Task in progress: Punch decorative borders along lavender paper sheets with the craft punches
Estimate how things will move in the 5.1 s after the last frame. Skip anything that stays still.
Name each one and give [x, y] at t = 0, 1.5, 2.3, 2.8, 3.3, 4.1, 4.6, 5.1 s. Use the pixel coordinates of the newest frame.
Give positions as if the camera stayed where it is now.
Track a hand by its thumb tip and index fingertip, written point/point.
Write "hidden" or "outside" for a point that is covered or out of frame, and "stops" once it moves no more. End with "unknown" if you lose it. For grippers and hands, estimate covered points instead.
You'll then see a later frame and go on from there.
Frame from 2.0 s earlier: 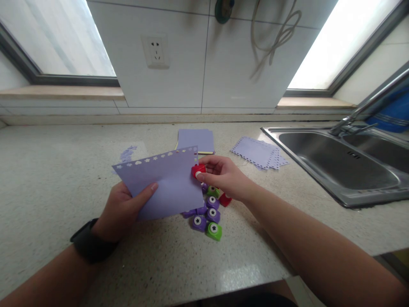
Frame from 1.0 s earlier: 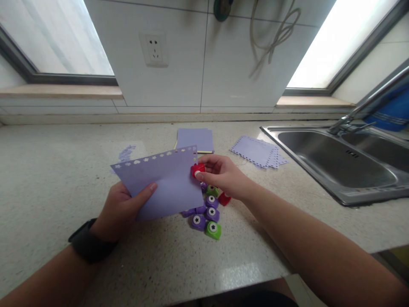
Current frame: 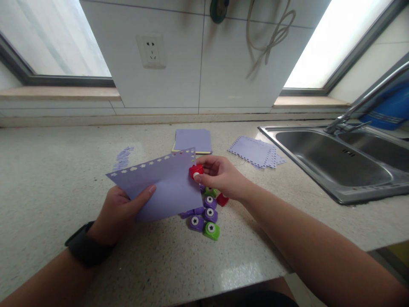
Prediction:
lavender paper sheet with punched border: [162, 185] [164, 189] [165, 190] [163, 188] [162, 181] [152, 175] [141, 166] [132, 165]
red craft punch: [196, 172] [200, 177] [200, 177] [198, 173] [199, 165] [212, 162] [198, 173] hidden
left hand: [157, 185]/[155, 179] [157, 189]/[155, 181] [157, 189]/[156, 183] [157, 186]/[155, 180] [155, 182]/[153, 177] [149, 176]/[145, 170] [141, 172]/[137, 163] [132, 172]/[128, 162]
right hand: [192, 179]/[191, 168] [195, 194]/[200, 177] [194, 192]/[200, 175] [193, 183]/[193, 171] [198, 167]/[193, 163] [205, 168]/[206, 161] [200, 166]/[200, 169] [179, 193]/[180, 186]

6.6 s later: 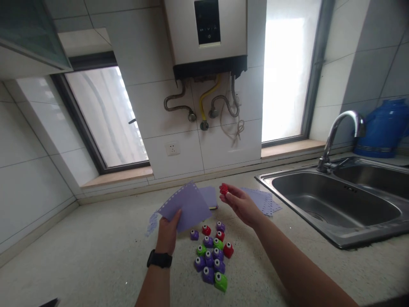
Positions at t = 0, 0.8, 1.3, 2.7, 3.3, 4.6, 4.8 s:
lavender paper sheet with punched border: [186, 207] [191, 215] [188, 214] [194, 216] stops
red craft punch: [224, 189] [227, 205] [223, 208] [218, 212] stops
left hand: [181, 206]/[180, 203] [188, 214]/[189, 213] [186, 214]/[187, 212] [189, 219]/[186, 214] stops
right hand: [226, 193]/[223, 186] [224, 217]/[225, 199] [222, 221]/[221, 200] [216, 217]/[215, 208] stops

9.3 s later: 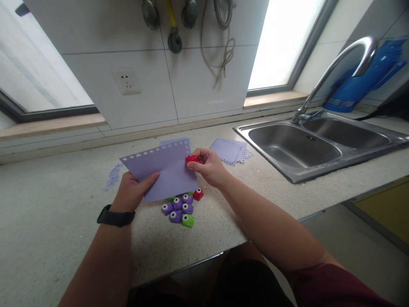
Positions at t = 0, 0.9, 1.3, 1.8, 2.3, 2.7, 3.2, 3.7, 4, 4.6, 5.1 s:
lavender paper sheet with punched border: [162, 171] [159, 165] [154, 163] [153, 159] [150, 153] [152, 152] stops
red craft punch: [192, 161] [193, 156] [195, 158] [193, 162] [192, 166] [188, 169] stops
left hand: [158, 174]/[156, 166] [152, 168]/[150, 162] [147, 166]/[146, 159] [142, 161]/[145, 157] [143, 160]/[145, 154] [152, 164]/[151, 160] [151, 164]/[152, 162] [151, 163]/[150, 158] stops
right hand: [185, 166]/[192, 161] [193, 152]/[192, 155] [194, 155]/[193, 159] [196, 167]/[199, 169] [192, 165]/[197, 167] [193, 166]/[193, 166] [191, 171]/[193, 168] [193, 175]/[191, 171] stops

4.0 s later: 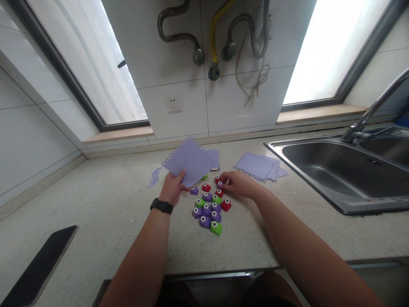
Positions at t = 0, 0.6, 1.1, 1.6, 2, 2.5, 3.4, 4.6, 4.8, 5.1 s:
lavender paper sheet with punched border: [189, 161] [189, 161] [190, 162] [190, 162] [191, 162] [192, 162] [186, 160] hidden hidden [194, 179]
green craft punch: [217, 199] [217, 199] [217, 199] [217, 199] [217, 199] [217, 199] [217, 199] [222, 166] [221, 168] [221, 169]
right hand: [221, 187]/[219, 182] [221, 187]/[219, 182] [222, 187]/[219, 181] [222, 187]/[219, 181] [221, 187]/[219, 181] [222, 187]/[219, 181] [222, 178]/[219, 175] [225, 165]/[222, 162] [223, 167]/[220, 164] [223, 170]/[220, 161]

